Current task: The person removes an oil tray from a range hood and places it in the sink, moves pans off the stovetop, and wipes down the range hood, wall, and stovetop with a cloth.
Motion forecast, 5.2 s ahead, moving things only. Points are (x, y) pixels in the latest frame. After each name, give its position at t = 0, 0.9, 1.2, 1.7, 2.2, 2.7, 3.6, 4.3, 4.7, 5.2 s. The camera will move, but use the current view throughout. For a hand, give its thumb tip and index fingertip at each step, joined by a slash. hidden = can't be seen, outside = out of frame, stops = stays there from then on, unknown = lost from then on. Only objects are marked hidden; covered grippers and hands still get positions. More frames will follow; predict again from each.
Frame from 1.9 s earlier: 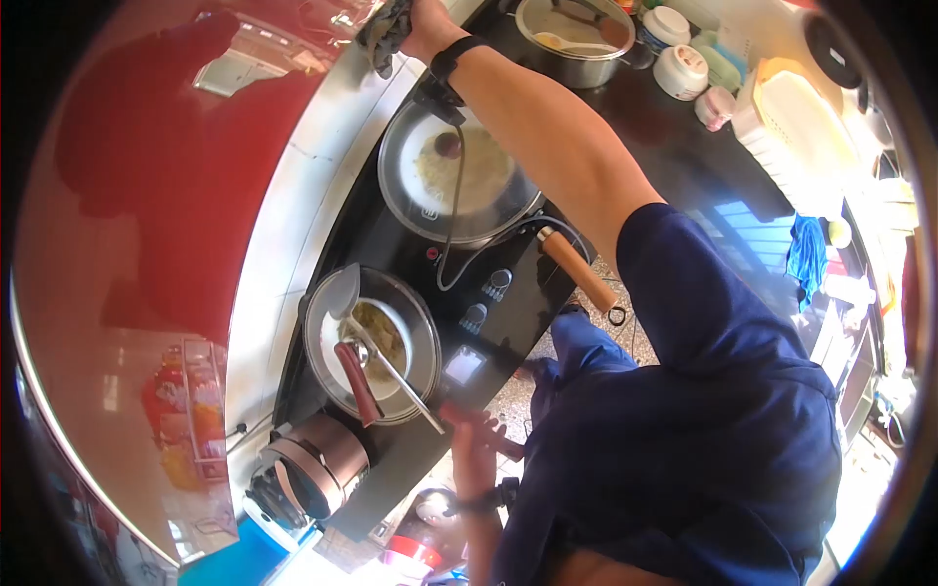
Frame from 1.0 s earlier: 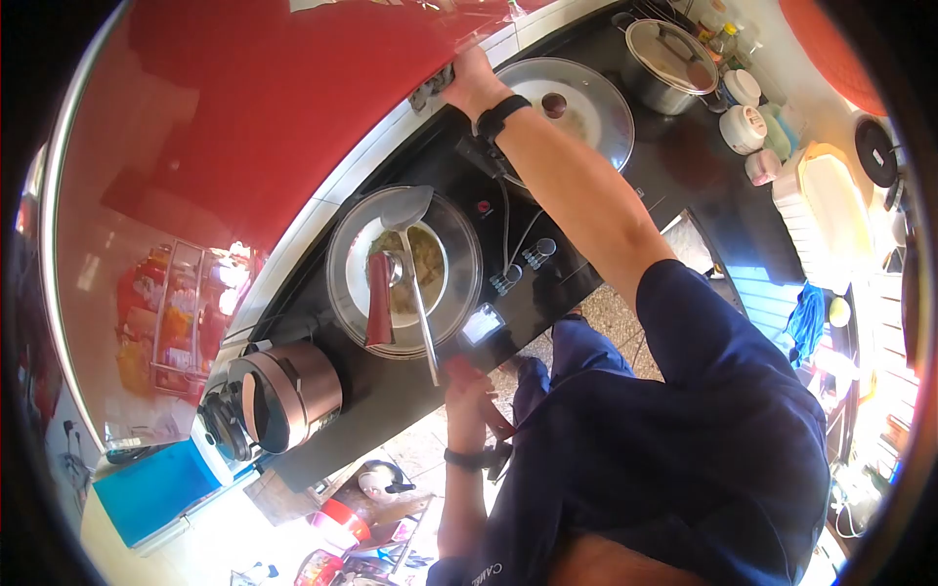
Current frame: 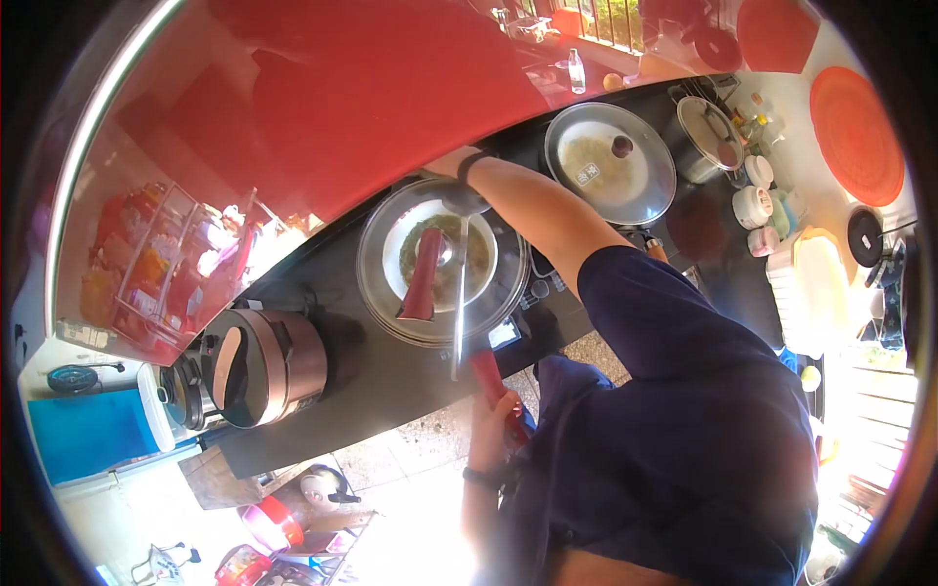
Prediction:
gray star-patterned cloth: (443, 170) (487, 167) (485, 169) (490, 173) (496, 176) stops
red-handled wok with glass lid and spatula: (443, 262) (443, 262) (443, 262) (443, 262) (443, 262) (441, 284) (377, 453) (342, 489) (359, 482) (384, 437)
left hand: (511, 391)/(512, 392) (503, 389)/(498, 386) (488, 394)/(478, 396) (487, 408)/(476, 398) (487, 408)/(482, 396) (508, 426)/(499, 419) (464, 546)/(453, 531) (452, 542)/(444, 534) (466, 541)/(459, 534) (487, 513)/(474, 501)
right hand: (409, 157)/(399, 133) (475, 136)/(476, 115) (474, 141)/(476, 118) (469, 134)/(468, 138) (453, 360)/(446, 367) (454, 380)/(461, 385) (420, 531)/(430, 535) (401, 552)/(410, 552) (415, 545)/(423, 545) (432, 520)/(447, 526)

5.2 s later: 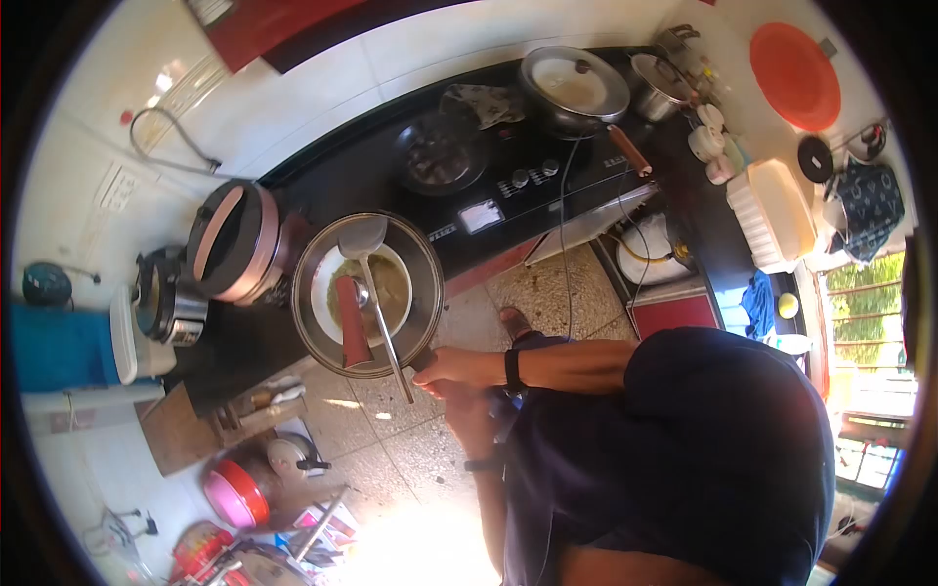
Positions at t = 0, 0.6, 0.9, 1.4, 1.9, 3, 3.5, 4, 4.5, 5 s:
red-handled wok with glass lid and spatula: (368, 294) (434, 150) (456, 129) (459, 125) (468, 122) (458, 119) (426, 150) (430, 151) (385, 210) (280, 437)
left hand: (478, 393)/(462, 383) (501, 284)/(492, 281) (508, 259)/(499, 256) (505, 249)/(496, 245) (511, 249)/(506, 247) (512, 242)/(502, 241) (498, 244)/(489, 245) (502, 247)/(481, 232) (486, 303)/(458, 282) (407, 475)/(401, 467)
right hand: (415, 376)/(433, 386) (451, 239)/(460, 253) (468, 208)/(474, 220) (465, 198)/(466, 214) (578, 132)/(581, 145) (604, 277)/(613, 277) (458, 207)/(455, 214) (453, 216)/(466, 219) (426, 272)/(441, 275) (352, 447)/(366, 451)

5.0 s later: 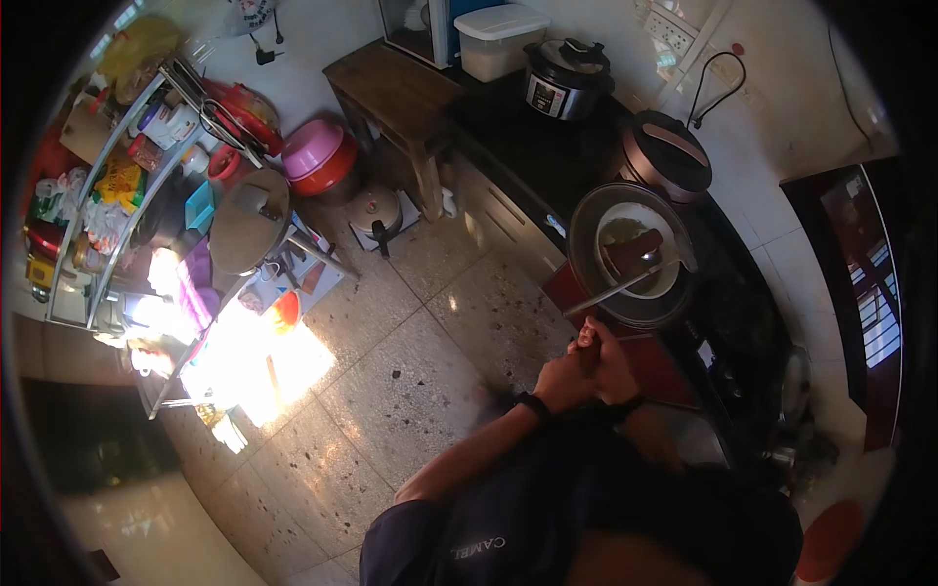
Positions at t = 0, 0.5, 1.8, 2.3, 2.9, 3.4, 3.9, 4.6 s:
red-handled wok with glass lid and spatula: (632, 255) (472, 194) (407, 91) stops
left hand: (598, 377)/(583, 366) (481, 314)/(465, 309) (384, 142)/(380, 142) (381, 140)/(380, 141) (380, 133)/(376, 137) (482, 203)/(491, 200) (680, 403)/(675, 399) (772, 450)/(770, 449)
right hand: (592, 316)/(594, 330) (449, 259)/(455, 271) (374, 109)/(373, 114) (376, 110)/(374, 116) (433, 140)/(428, 148) (540, 309)/(531, 305) (630, 495)/(628, 481) (750, 510)/(744, 500)

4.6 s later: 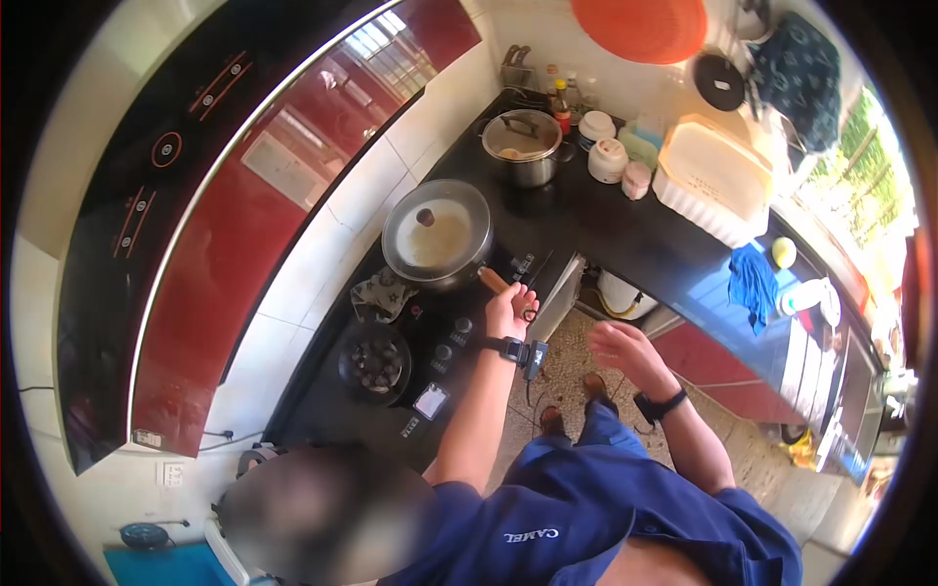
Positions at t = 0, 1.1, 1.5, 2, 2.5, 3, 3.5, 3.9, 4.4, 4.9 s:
wooden-handled wok with glass lid: (437, 233) (428, 305) (408, 497) outside outside outside outside outside outside outside
left hand: (518, 279)/(518, 282) (536, 365)/(527, 360) (519, 524)/(502, 521) outside outside outside outside outside outside outside
right hand: (611, 323)/(598, 324) (502, 375)/(491, 377) (497, 557)/(490, 553) outside outside outside outside outside outside outside

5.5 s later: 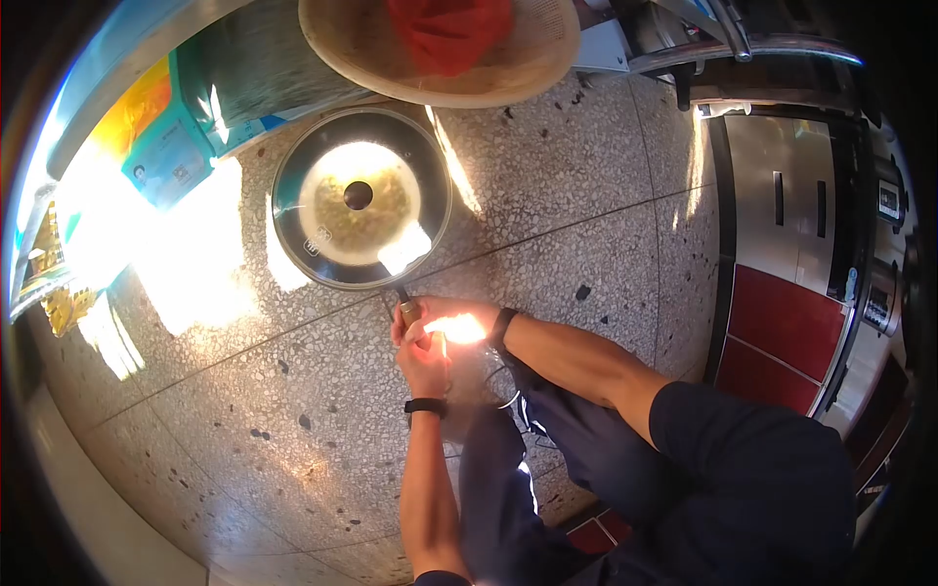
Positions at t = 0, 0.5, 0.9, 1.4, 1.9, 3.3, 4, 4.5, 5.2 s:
gray star-patterned cloth: hidden hidden hidden (826, 403) (826, 403) (843, 432) (844, 434) (827, 462) (822, 454)
left hand: (437, 328)/(434, 320) (442, 382)/(378, 364) outside/(435, 572) outside (801, 490)/(794, 472) (853, 431)/(849, 415) (855, 430)/(853, 419) (847, 435)/(843, 427) (830, 452)/(825, 447)
right hand: (406, 334)/(400, 330) (492, 346)/(477, 302) (798, 430)/(769, 398) (810, 521)/(795, 505) (812, 490)/(805, 482) (841, 440)/(838, 432) (842, 440)/(846, 434) (826, 466)/(829, 461) (818, 466)/(815, 459)

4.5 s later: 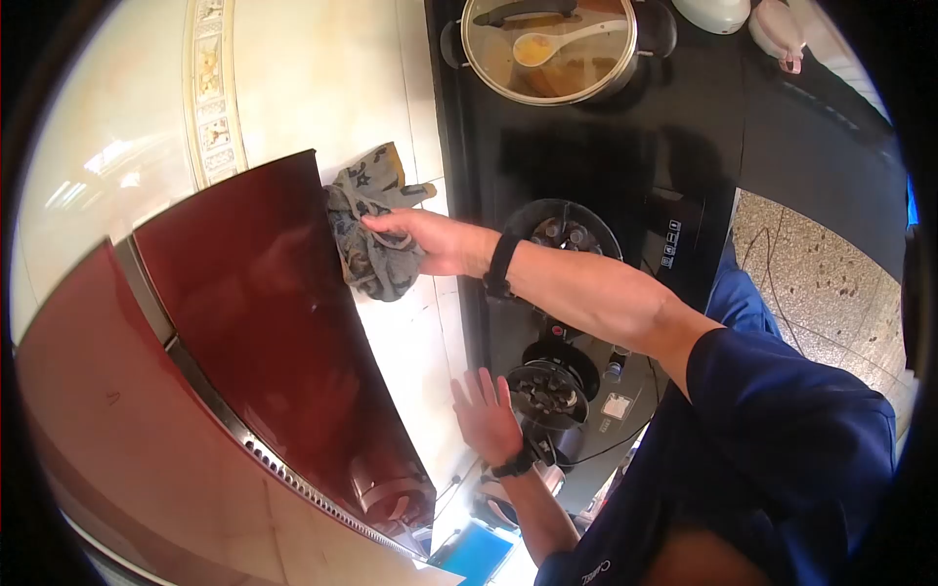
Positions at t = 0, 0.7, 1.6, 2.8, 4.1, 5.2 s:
gray star-patterned cloth: (375, 227) (442, 244) (430, 276) (385, 257) (415, 314) (426, 360)
left hand: (451, 403)/(454, 375) (402, 271)/(413, 242) (397, 307)/(406, 279) (388, 288)/(396, 265) (424, 333)/(430, 312) (429, 384)/(428, 359)
right hand: (365, 213)/(349, 228) (418, 183)/(448, 195) (397, 203)/(385, 203) (338, 171)/(328, 179) (354, 242)/(346, 250) (365, 287)/(359, 302)

